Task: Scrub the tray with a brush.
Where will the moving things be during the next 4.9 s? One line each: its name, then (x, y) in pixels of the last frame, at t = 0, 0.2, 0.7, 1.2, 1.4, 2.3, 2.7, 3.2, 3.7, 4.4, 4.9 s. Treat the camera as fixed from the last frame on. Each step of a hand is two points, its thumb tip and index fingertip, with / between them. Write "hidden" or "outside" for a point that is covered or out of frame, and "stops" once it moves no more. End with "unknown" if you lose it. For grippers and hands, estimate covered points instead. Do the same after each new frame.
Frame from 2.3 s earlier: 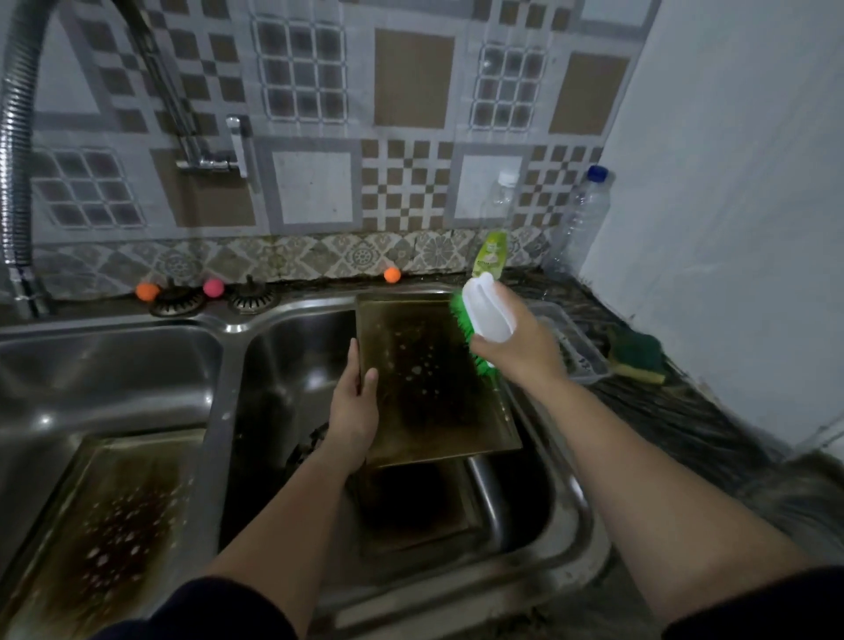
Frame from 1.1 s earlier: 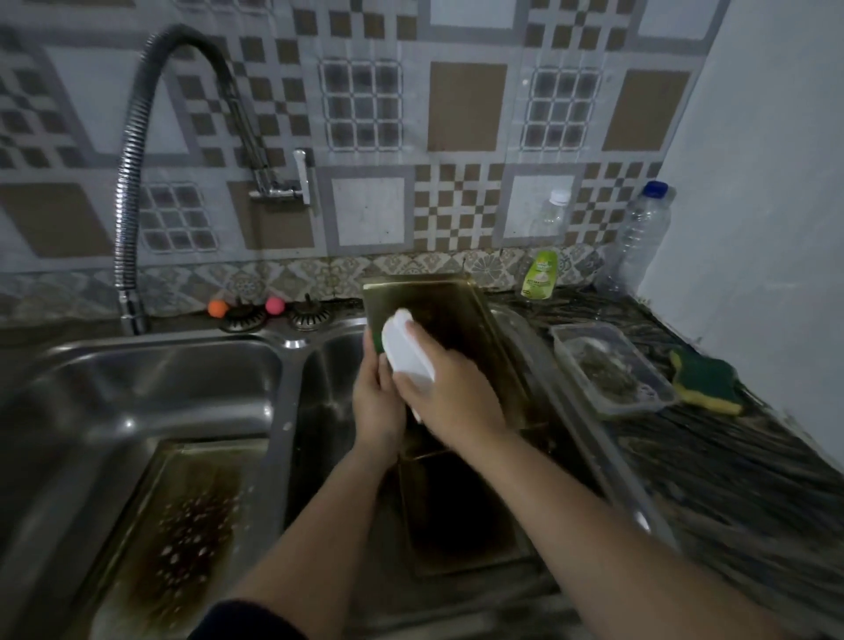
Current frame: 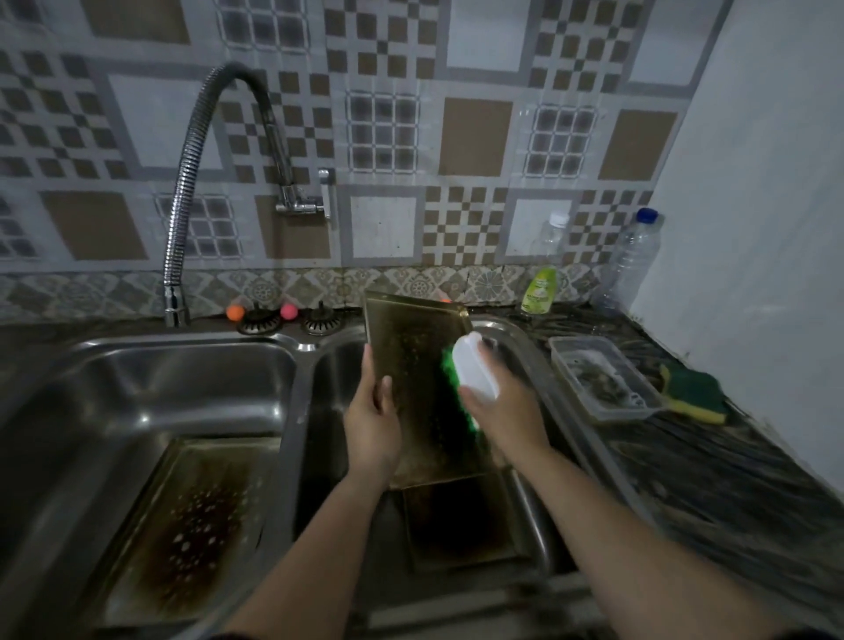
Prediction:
white scrub brush with green bristles: (470, 372) (504, 319) (557, 288) (557, 261) (537, 278) (411, 310) (434, 345) (501, 381) (537, 266) (500, 251) (331, 337)
stained metal baking tray: (425, 392) (462, 398) (516, 375) (487, 397) (467, 413) (427, 411) (400, 384) (424, 394) (482, 361) (377, 407) (198, 467)
left hand: (384, 377)/(367, 342) (428, 388)/(409, 348) (524, 424)/(517, 359) (432, 370)/(401, 347) (408, 373)/(384, 340) (387, 356)/(371, 317) (366, 341)/(339, 306) (384, 355)/(350, 314) (467, 423)/(492, 348) (317, 380)/(288, 345) (115, 444)/(102, 402)
right hand: (460, 387)/(480, 336) (492, 320)/(521, 283) (509, 301)/(581, 264) (535, 277)/(569, 255) (517, 295)/(552, 265) (399, 318)/(426, 266) (419, 359)/(450, 302) (486, 388)/(509, 333) (488, 282)/(544, 233) (471, 262)/(519, 219) (298, 357)/(345, 288)

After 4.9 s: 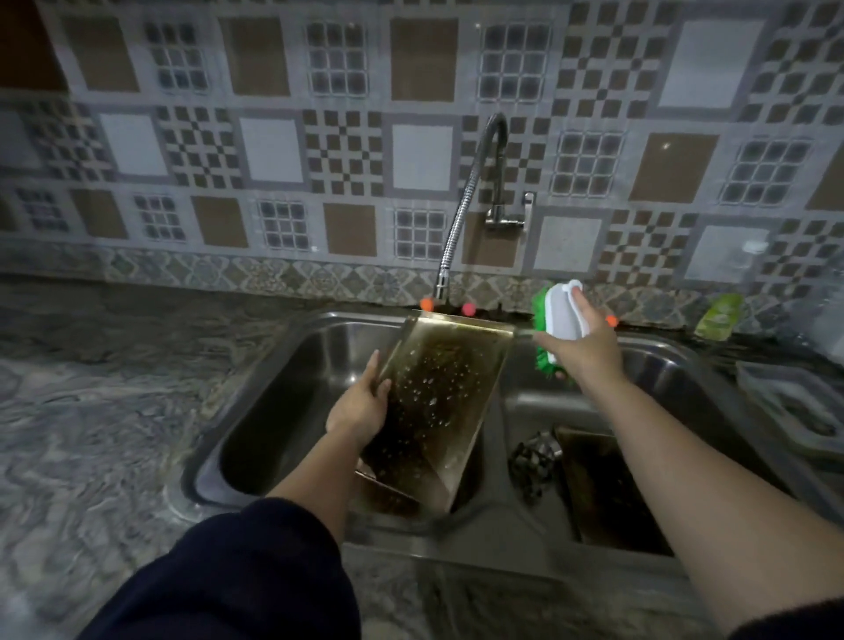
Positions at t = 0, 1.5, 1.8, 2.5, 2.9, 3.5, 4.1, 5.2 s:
white scrub brush with green bristles: (559, 319) (547, 384) (612, 399) (646, 460) (643, 449) (653, 376) (791, 396) (609, 333)
stained metal baking tray: (434, 406) (414, 464) stops
stained metal baking tray: (609, 491) (609, 491) (609, 491) (624, 493) (625, 477) (637, 411) (672, 410) (624, 371)
left hand: (386, 377)/(375, 348) (403, 403)/(395, 392) (531, 383)/(526, 367) (593, 489)/(569, 458) (599, 466)/(575, 432) (596, 395)/(582, 369) (621, 390)/(600, 358) (583, 354)/(568, 323)
right hand: (533, 330)/(572, 283) (536, 399)/(560, 351) (598, 415)/(626, 365) (641, 471)/(656, 432) (635, 461)/(657, 425) (647, 391)/(667, 347) (785, 410)/(797, 371) (605, 340)/(619, 300)

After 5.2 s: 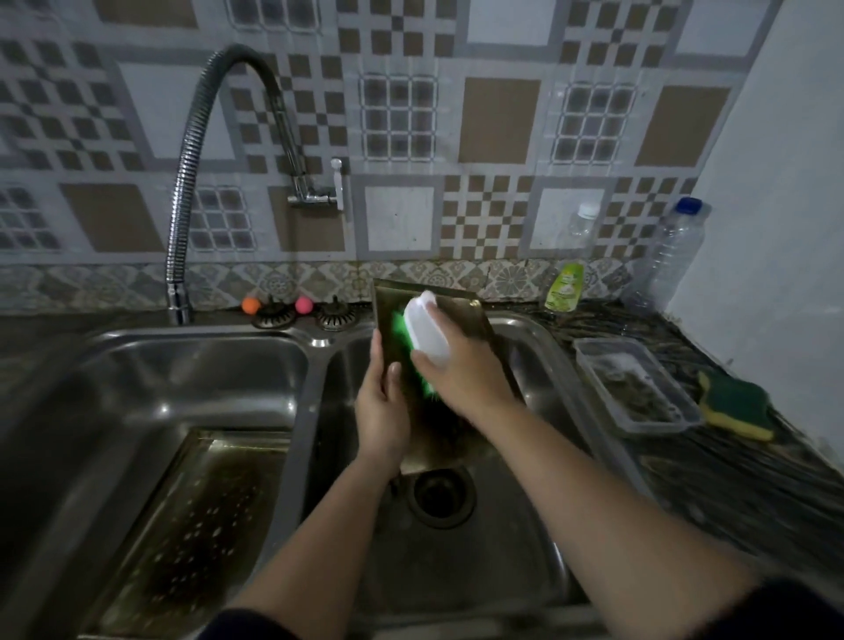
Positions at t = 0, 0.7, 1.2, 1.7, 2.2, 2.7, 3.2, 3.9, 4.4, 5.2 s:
white scrub brush with green bristles: (422, 335) (467, 346) (491, 359) (519, 271) (510, 269) (519, 242) (552, 228) (482, 299) (438, 304) (414, 412)
stained metal baking tray: (435, 383) (469, 404) (458, 385) (492, 342) (453, 404) (435, 376) (457, 389) (501, 374) (459, 404) (329, 405)
left hand: (393, 365)/(376, 327) (432, 383)/(419, 340) (406, 368)/(382, 329) (495, 387)/(480, 332) (411, 372)/(375, 342) (383, 348)/(352, 310) (405, 361)/(372, 319) (450, 333)/(429, 293) (408, 356)/(385, 317) (289, 366)/(269, 324)
right hand: (416, 346)/(432, 293) (458, 361)/(478, 310) (483, 367)/(499, 313) (472, 290)/(543, 242) (484, 306)/(525, 260) (483, 249)/(535, 213) (532, 218)/(569, 193) (471, 323)/(498, 258) (425, 318)/(452, 255) (397, 419)/(438, 363)

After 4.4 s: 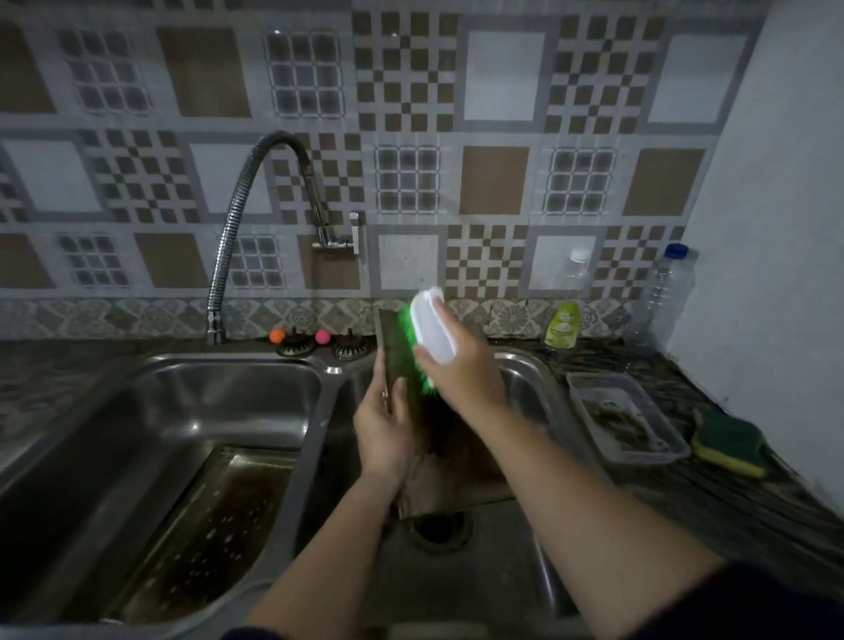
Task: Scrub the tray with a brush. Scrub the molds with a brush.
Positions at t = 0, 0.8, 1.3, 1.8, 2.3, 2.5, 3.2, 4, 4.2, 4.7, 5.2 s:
white scrub brush with green bristles: (427, 334) (403, 429) (455, 304) (481, 291) (319, 347) (308, 379) (277, 429) (384, 426) (415, 433) (436, 442) (495, 398)
stained metal baking tray: (442, 422) (332, 418) (402, 377) (395, 381) (220, 445) (196, 474) (223, 526) stops
small metal cookie mold: hidden hidden hidden hidden hidden hidden hidden hidden hidden (401, 481) (422, 446)
left hand: (400, 378)/(382, 344) (299, 383)/(285, 348) (402, 415)/(375, 348) (362, 384)/(338, 352) (191, 439)/(181, 404) (160, 475)/(134, 441) (201, 547)/(161, 505) (338, 450)/(348, 425) (390, 484)/(385, 462) (433, 491)/(394, 474) (442, 459)/(414, 434)
right hand: (415, 345)/(440, 293) (388, 434)/(426, 386) (393, 311)/(472, 275) (442, 299)/(499, 264) (272, 336)/(343, 311) (276, 389)/(329, 335) (260, 447)/(293, 385) (374, 442)/(399, 389) (407, 448)/(426, 397) (436, 458)/(439, 409) (491, 414)/(494, 366)

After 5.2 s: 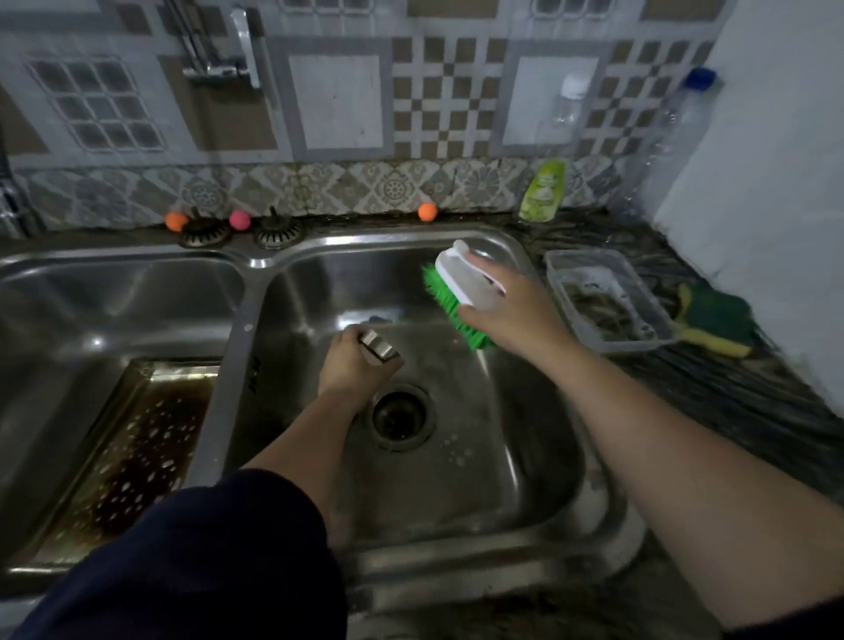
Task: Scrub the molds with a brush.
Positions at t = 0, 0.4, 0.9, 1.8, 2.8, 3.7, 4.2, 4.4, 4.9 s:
white scrub brush with green bristles: (463, 288) (615, 266) (530, 266) (430, 292) (359, 279) (242, 316) (302, 330) (338, 323) (390, 351)
small metal cookie mold: (377, 346) (454, 306) (445, 311) (385, 308) (322, 305) (170, 412) (171, 420) stops
left hand: (401, 359)/(367, 333) (480, 326)/(447, 289) (454, 297)/(446, 303) (372, 277)/(404, 300) (352, 328)/(310, 270) (181, 433)/(171, 381) (190, 331)/(195, 315) (283, 321)/(291, 298) (347, 425)/(339, 373)
right hand: (458, 308)/(461, 246) (604, 264)/(618, 233) (526, 276)/(535, 229) (437, 318)/(433, 259) (361, 313)/(362, 249) (233, 335)/(254, 281) (293, 358)/(314, 305) (328, 355)/(350, 302) (390, 378)/(400, 321)

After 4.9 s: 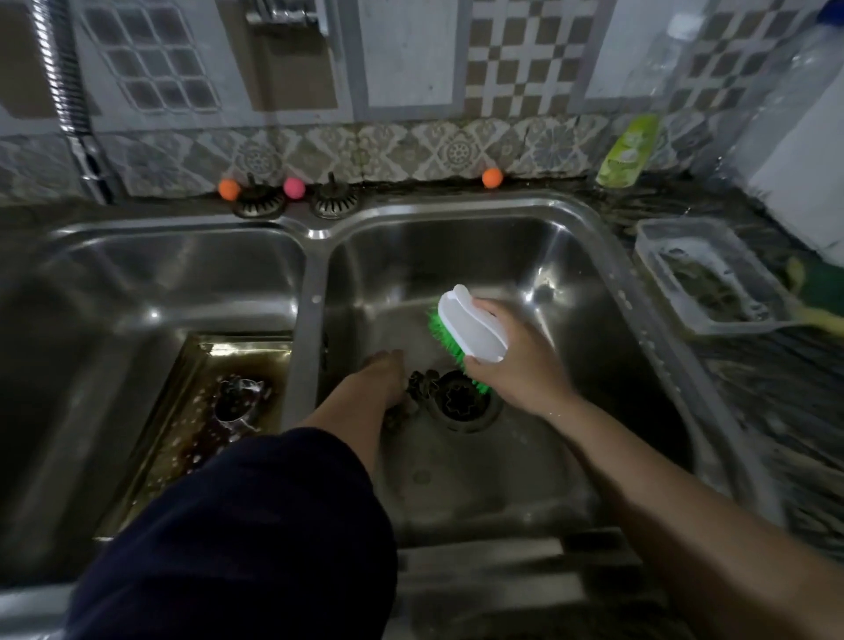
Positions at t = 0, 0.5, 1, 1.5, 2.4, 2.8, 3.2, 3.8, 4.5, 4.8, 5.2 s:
white scrub brush with green bristles: (467, 331) (542, 278) (723, 265) (598, 263) (443, 270) (454, 302) (458, 322) (461, 308) (256, 268) (272, 291) (332, 324)
small metal cookie mold: hidden (440, 300) (537, 283) (535, 299) (403, 306) (374, 309) (403, 311) (411, 296) (231, 304) (190, 386) (226, 398)
left hand: (411, 405)/(398, 352) (460, 293)/(448, 302) (535, 256)/(545, 270) (533, 276)/(542, 292) (398, 263)/(423, 286) (371, 269)/(393, 294) (394, 268)/(429, 287) (410, 246)/(442, 252) (277, 322)/(244, 285) (216, 406)/(195, 365) (236, 412)/(221, 366)
right hand: (467, 359)/(476, 299) (541, 306)/(551, 243) (714, 241)/(716, 230) (591, 285)/(607, 219) (441, 299)/(457, 212) (441, 327)/(472, 249) (447, 355)/(470, 266) (446, 340)/(462, 254) (262, 312)/(247, 230) (271, 333)/(292, 276) (326, 357)/(345, 293)

